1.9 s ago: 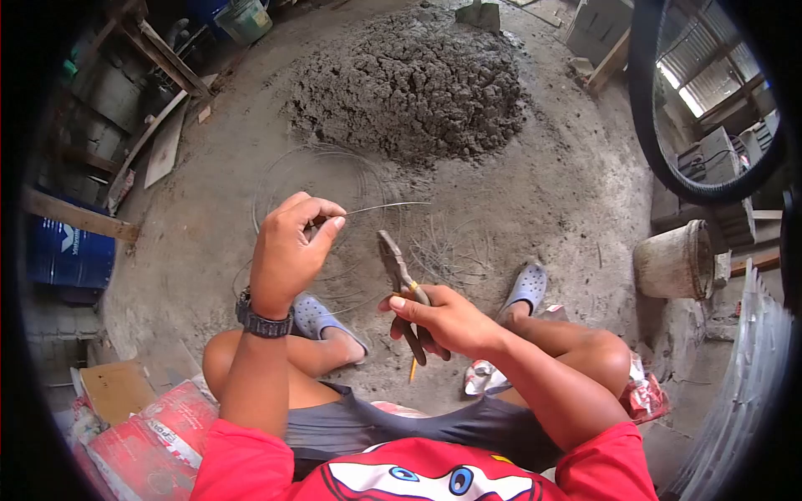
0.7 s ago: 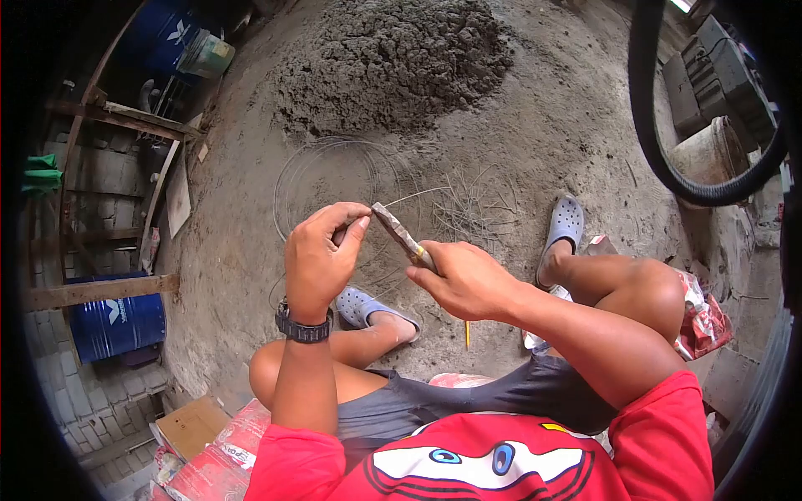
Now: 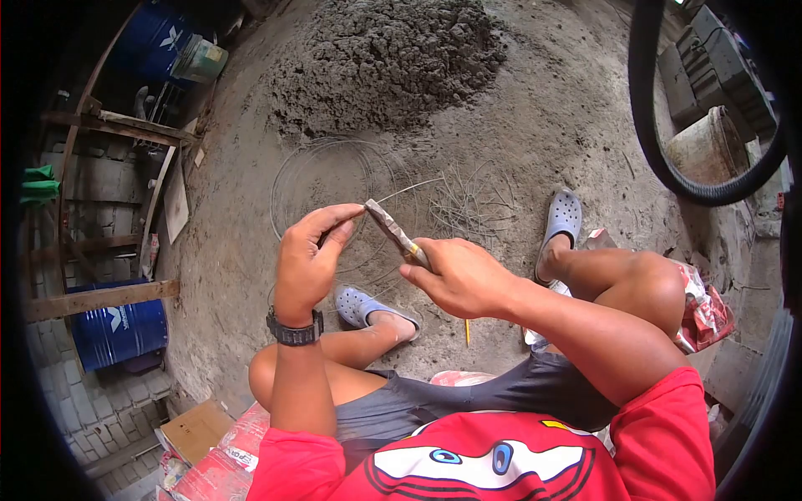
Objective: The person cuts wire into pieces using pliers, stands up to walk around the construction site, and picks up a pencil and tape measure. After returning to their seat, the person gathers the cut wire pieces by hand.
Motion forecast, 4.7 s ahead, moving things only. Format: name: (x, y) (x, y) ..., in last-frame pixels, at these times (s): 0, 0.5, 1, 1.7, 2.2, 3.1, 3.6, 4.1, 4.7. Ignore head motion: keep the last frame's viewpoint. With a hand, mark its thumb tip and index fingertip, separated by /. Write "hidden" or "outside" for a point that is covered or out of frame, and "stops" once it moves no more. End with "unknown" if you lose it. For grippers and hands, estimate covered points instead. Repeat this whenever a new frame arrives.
metal pliers with yellow-marked handles: (399, 237) (394, 238) (397, 226) (387, 278) (396, 232) (419, 202) (411, 198) (404, 207) (403, 201)
long coiled thin wire: (366, 207) (361, 209) (351, 208) (327, 238) (348, 218) (339, 210) (335, 204) (333, 208) (329, 210)
left hand: (347, 222)/(355, 206) (338, 229)/(352, 212) (337, 217)/(342, 208) (305, 250)/(319, 246) (335, 230)/(336, 223) (311, 222)/(310, 221) (314, 218)/(313, 220) (307, 222)/(308, 222) (306, 225)/(307, 223)
right hand: (405, 267)/(426, 265) (402, 269)/(420, 268) (412, 247)/(420, 248) (400, 274)/(396, 330) (392, 250)/(399, 250) (413, 218)/(427, 228) (401, 228)/(400, 211) (394, 238)/(394, 234) (391, 232)/(410, 245)

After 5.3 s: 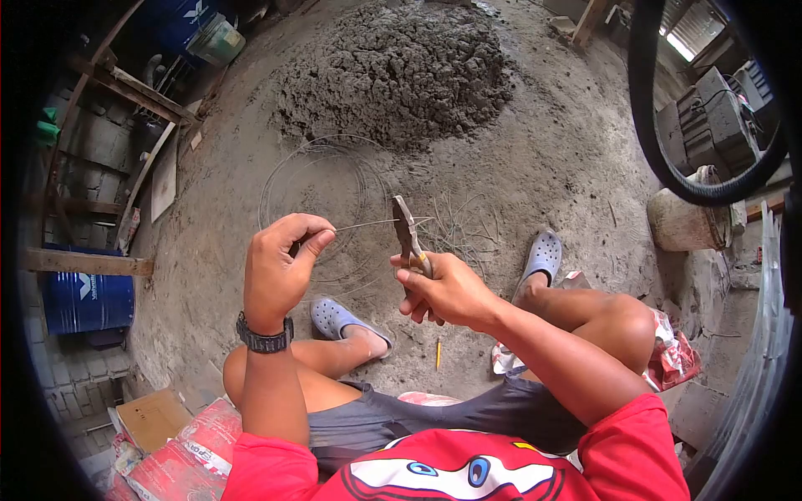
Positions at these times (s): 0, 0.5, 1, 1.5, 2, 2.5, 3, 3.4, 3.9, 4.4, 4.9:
metal pliers with yellow-marked handles: (411, 245) (398, 239) (394, 250) (392, 245) (410, 233) (436, 222) (433, 225) (441, 238) (397, 254) (406, 242) (404, 242)
long coiled thin wire: (352, 227) (333, 218) (324, 201) (306, 192) (323, 205) (346, 218) (331, 222) (317, 201) (363, 229) (371, 218) (377, 216)
left hand: (326, 229)/(324, 228) (307, 224)/(305, 223) (299, 212)/(296, 214) (275, 206)/(276, 210) (296, 213)/(295, 215) (322, 226)/(318, 225) (306, 223)/(302, 226) (289, 212)/(288, 214) (352, 229)/(350, 229) (357, 227)/(356, 221) (356, 228)/(367, 213)
right hand: (400, 269)/(395, 262) (400, 260)/(388, 245) (396, 276)/(382, 260) (396, 267)/(380, 260) (412, 240)/(399, 239) (452, 245)/(461, 241) (467, 248)/(465, 245) (437, 253)/(442, 258) (403, 277)/(416, 277) (414, 264)/(429, 265) (412, 265)/(428, 267)

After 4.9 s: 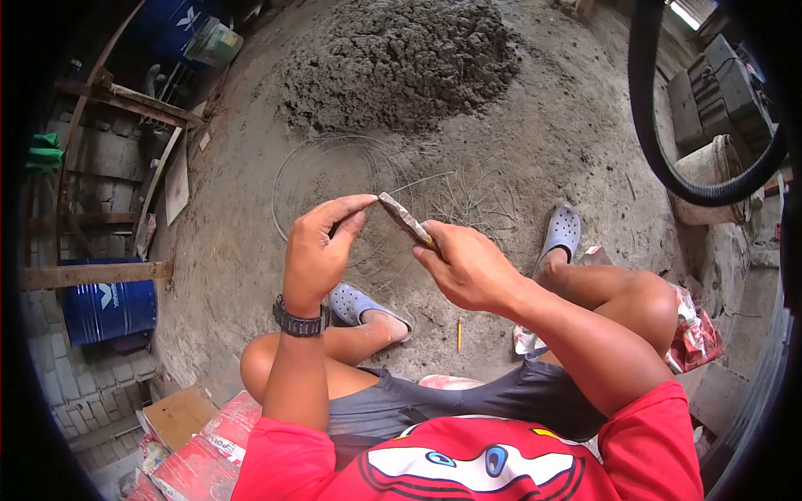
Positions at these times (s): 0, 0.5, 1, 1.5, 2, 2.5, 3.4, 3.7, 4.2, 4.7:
metal pliers with yellow-marked handles: (409, 223) (410, 234) (392, 240) (435, 201) (416, 226) (412, 227) (463, 319) (461, 298) (455, 302) (463, 303)
long coiled thin wire: (378, 198) (367, 202) (353, 209) (358, 195) (386, 216) (379, 214) (437, 309) (423, 308) (408, 281) (379, 275)
left hand: (358, 211)/(368, 196) (357, 207)/(357, 204) (348, 212)/(350, 214) (335, 207)/(338, 209) (367, 223)/(364, 221) (361, 221)/(360, 217) (421, 324)/(418, 315) (408, 316)/(407, 309) (389, 286)/(384, 286) (354, 289)/(354, 288)
right hand: (418, 247)/(436, 247) (402, 244)/(406, 260) (385, 248)/(379, 267) (425, 206)/(424, 210) (410, 239)/(419, 243) (399, 255)/(407, 256) (447, 348)/(447, 336) (452, 318)/(452, 320) (456, 322)/(438, 309) (457, 323)/(448, 311)

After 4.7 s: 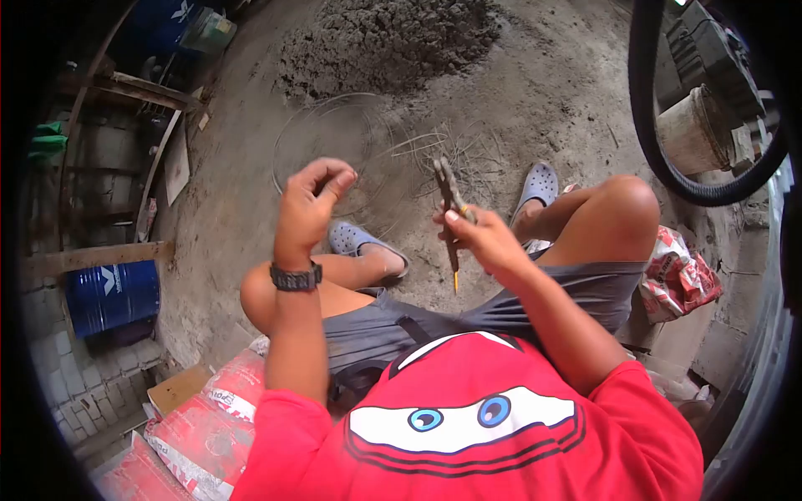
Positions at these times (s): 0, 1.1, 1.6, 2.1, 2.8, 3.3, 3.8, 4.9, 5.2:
metal pliers with yellow-marked handles: (450, 200) (445, 176) (445, 176) (440, 176) (446, 186) (418, 182) (426, 176) (429, 176) (431, 190)
long coiled thin wire: (372, 160) (390, 159) (375, 157) (363, 142) (378, 149) (393, 158) (397, 148) (401, 151) (409, 149)
left hand: (351, 172)/(350, 174) (371, 160)/(366, 161) (349, 157)/(347, 156) (343, 146)/(342, 146) (362, 154)/(360, 153) (382, 160)/(379, 157) (382, 155)/(385, 150) (384, 158)/(388, 155) (388, 159)/(398, 152)
right hand: (446, 215)/(438, 213) (445, 195)/(460, 191) (441, 192)/(445, 197) (439, 180)/(426, 192) (440, 192)/(436, 197) (416, 202)/(416, 204) (422, 193)/(427, 194) (426, 189)/(427, 195) (448, 186)/(421, 210)

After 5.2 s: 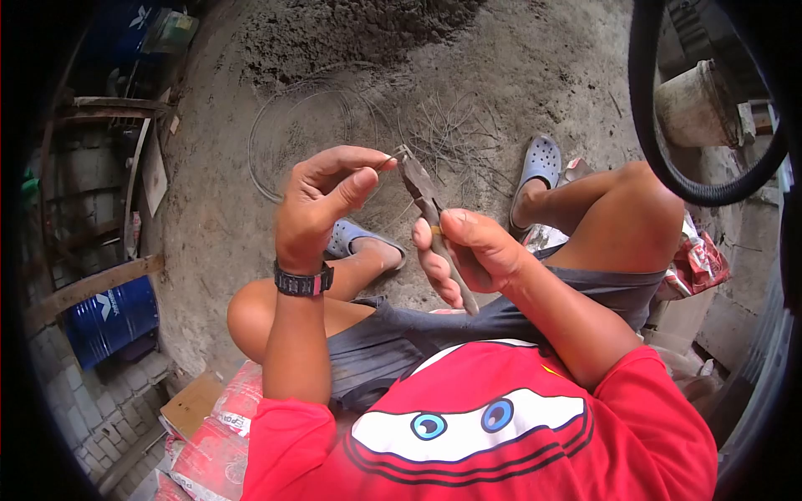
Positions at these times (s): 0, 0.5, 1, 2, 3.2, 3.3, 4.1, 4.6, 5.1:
metal pliers with yellow-marked handles: (429, 208) (427, 177) (430, 173) (415, 183) (408, 189) (414, 179) stops
long coiled thin wire: (396, 155) (384, 157) (381, 160) (380, 169) (371, 154) (369, 152) (369, 155) (365, 153) (291, 128)
left hand: (368, 173)/(382, 160) (365, 169)/(363, 166) (360, 170)/(355, 172) (364, 177)/(361, 175) (352, 169)/(351, 166) (349, 167)/(348, 167) (347, 169)/(350, 170) (346, 166)/(347, 171) (272, 135)/(279, 137)
right hand: (451, 201)/(418, 235) (419, 188)/(411, 191) (423, 187)/(419, 178) (418, 217)/(403, 185) (408, 215)/(402, 200) (413, 206)/(407, 186) (411, 202)/(402, 189) (421, 195)/(403, 209) (417, 198)/(410, 195)

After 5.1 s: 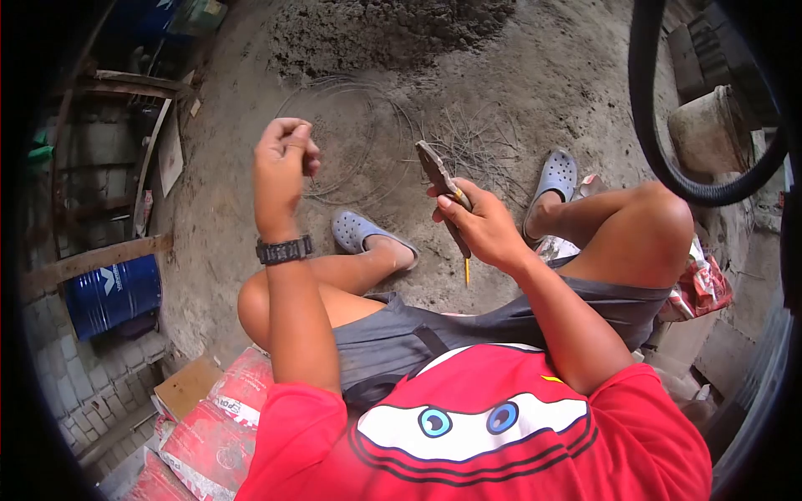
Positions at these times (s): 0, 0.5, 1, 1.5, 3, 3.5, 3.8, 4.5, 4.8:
metal pliers with yellow-marked handles: (442, 184) (466, 186) (462, 187) (471, 186) (441, 178) (447, 176) (447, 178) (442, 190) (468, 172)
long coiled thin wire: (323, 118) (266, 133) outside (298, 39) (404, 144) (410, 143) (411, 144) (414, 150) (355, 139)
left hand: (305, 122)/(311, 125) (220, 137)/(218, 136) (199, 20)/(199, 0) (285, 18)/(275, 16) (388, 145)/(384, 143) (390, 145)/(386, 142) (390, 145)/(385, 143) (393, 158)/(392, 153) (322, 139)/(319, 137)
right hand: (441, 197)/(433, 194) (459, 192)/(452, 189) (455, 192)/(450, 192) (459, 198)/(456, 180) (440, 196)/(436, 184) (447, 193)/(447, 193) (442, 195)/(441, 197) (440, 204)/(409, 212) (472, 167)/(439, 175)

